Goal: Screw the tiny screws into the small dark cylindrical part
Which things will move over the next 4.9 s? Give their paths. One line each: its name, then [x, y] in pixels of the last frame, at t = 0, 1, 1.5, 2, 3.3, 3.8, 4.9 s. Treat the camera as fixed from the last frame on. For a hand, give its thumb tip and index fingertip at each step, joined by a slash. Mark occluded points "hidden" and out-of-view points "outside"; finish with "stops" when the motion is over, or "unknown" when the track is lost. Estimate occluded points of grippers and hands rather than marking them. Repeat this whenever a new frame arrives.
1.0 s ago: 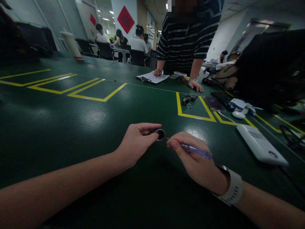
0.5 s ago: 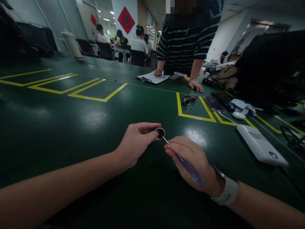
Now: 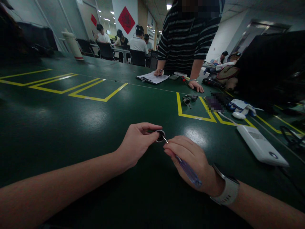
small dark cylindrical part with silver rim: [160, 135] [154, 133] [157, 134] [157, 124] [159, 124] [159, 126] [165, 121]
purple-handled screwdriver: [182, 163] hidden hidden outside [190, 132] [188, 130] [187, 125]
left hand: [163, 134]/[164, 128] [157, 131]/[158, 127] [160, 131]/[161, 127] [160, 132]/[164, 118] [166, 126]/[162, 127] [162, 127]/[162, 128] [170, 124]/[169, 124]

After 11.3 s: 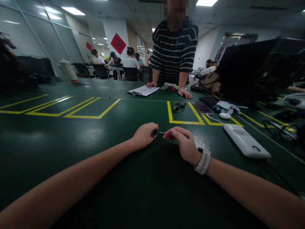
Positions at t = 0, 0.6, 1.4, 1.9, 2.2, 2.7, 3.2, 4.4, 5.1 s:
small dark cylindrical part with silver rim: [154, 133] [155, 135] [155, 135] [154, 133] [155, 133] [154, 131] [147, 120] [144, 136] [149, 142]
purple-handled screwdriver: [172, 134] [171, 133] [171, 132] [170, 132] [171, 132] [173, 131] [166, 133] [179, 149] [178, 169]
tiny dark screw: hidden hidden hidden hidden hidden hidden hidden [162, 167] [160, 160]
left hand: [156, 134]/[156, 135] [157, 135]/[156, 137] [157, 135]/[156, 137] [155, 134]/[156, 135] [155, 134]/[156, 136] [155, 132]/[154, 133] [151, 122]/[148, 119] [146, 140]/[147, 129] [150, 145]/[151, 133]
right hand: [170, 130]/[165, 136] [171, 127]/[166, 132] [170, 126]/[166, 132] [168, 127]/[164, 133] [170, 126]/[167, 132] [176, 123]/[174, 130] [161, 136]/[159, 133] [174, 142]/[174, 154] [167, 166]/[169, 174]

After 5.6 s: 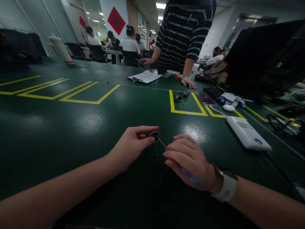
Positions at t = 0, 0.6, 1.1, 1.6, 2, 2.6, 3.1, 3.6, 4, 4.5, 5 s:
small dark cylindrical part with silver rim: [154, 136] [154, 141] [151, 130] [151, 123] [154, 128] [159, 137] [157, 141] [153, 137] [151, 124] [153, 128] [160, 135]
purple-handled screwdriver: [180, 166] [176, 173] [187, 148] [184, 143] [179, 166] [182, 165] [179, 169] [187, 156] [181, 145] [179, 164] [185, 162]
tiny dark screw: [162, 155] [162, 155] [162, 155] [162, 155] [158, 149] [160, 137] hidden hidden hidden hidden hidden
tiny dark screw: [157, 155] [157, 155] [157, 155] [157, 155] [157, 155] [157, 155] [157, 155] [157, 155] [157, 155] [159, 151] [160, 135]
left hand: [159, 139]/[161, 128] [158, 140]/[162, 134] [156, 136]/[153, 124] [152, 128]/[153, 119] [155, 132]/[155, 121] [162, 139]/[162, 128] [158, 140]/[163, 133] [157, 136]/[159, 128] [155, 128]/[153, 119] [155, 131]/[154, 121] [162, 138]/[159, 129]
right hand: [168, 162]/[165, 160] [163, 165]/[162, 164] [177, 143]/[173, 154] [175, 136]/[175, 149] [168, 162]/[167, 168] [169, 160]/[165, 159] [166, 163]/[164, 162] [175, 152]/[170, 158] [174, 139]/[172, 152] [168, 160]/[171, 171] [174, 158]/[171, 159]

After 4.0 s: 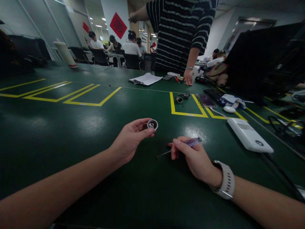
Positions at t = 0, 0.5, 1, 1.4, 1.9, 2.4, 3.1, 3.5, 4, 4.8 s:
small dark cylindrical part with silver rim: [152, 125] [154, 130] [161, 137] [162, 141] [160, 142] [159, 142] [144, 114] [150, 106] [153, 109] [158, 134]
purple-handled screwdriver: [182, 146] [180, 165] [185, 162] [182, 165] [181, 168] [179, 167] [176, 155] [175, 149] [174, 151] [187, 153]
tiny dark screw: [158, 156] [160, 152] [162, 137] hidden hidden hidden hidden hidden hidden hidden
left hand: [156, 130]/[154, 121] [156, 132]/[155, 123] [163, 139]/[161, 131] [163, 142]/[164, 134] [161, 141]/[163, 135] [160, 141]/[162, 136] [146, 115]/[147, 112] [153, 107]/[152, 104] [156, 112]/[156, 105] [168, 138]/[161, 137]
right hand: [174, 141]/[173, 153] [169, 161]/[171, 171] [175, 158]/[171, 160] [171, 161]/[168, 163] [170, 164]/[167, 165] [169, 164]/[167, 164] [168, 156]/[161, 153] [167, 151]/[161, 152] [167, 153]/[159, 153] [179, 153]/[177, 154]

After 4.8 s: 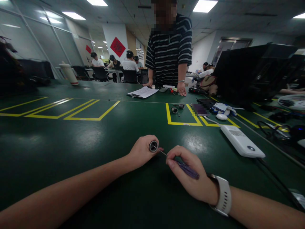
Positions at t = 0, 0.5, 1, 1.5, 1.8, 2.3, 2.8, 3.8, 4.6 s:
small dark cylindrical part with silver rim: [153, 146] [156, 153] [155, 150] [156, 151] [156, 152] [156, 151] [156, 151] [156, 149] [157, 152]
purple-handled screwdriver: [177, 162] [178, 158] [181, 153] [179, 149] [180, 150] [182, 150] [181, 153] stops
left hand: [163, 149]/[157, 149] [161, 153]/[159, 155] [160, 151]/[158, 153] [158, 151]/[158, 153] [157, 151]/[159, 154] [156, 151]/[158, 152] [157, 152]/[159, 152] [158, 150]/[158, 151] [157, 152]/[159, 154]
right hand: [170, 163]/[169, 164] [169, 160]/[169, 163] [171, 152]/[171, 155] [172, 148]/[172, 150] [174, 148]/[174, 151] [176, 149]/[177, 152] [174, 151]/[175, 155] [172, 153]/[169, 158] [174, 149]/[170, 156]

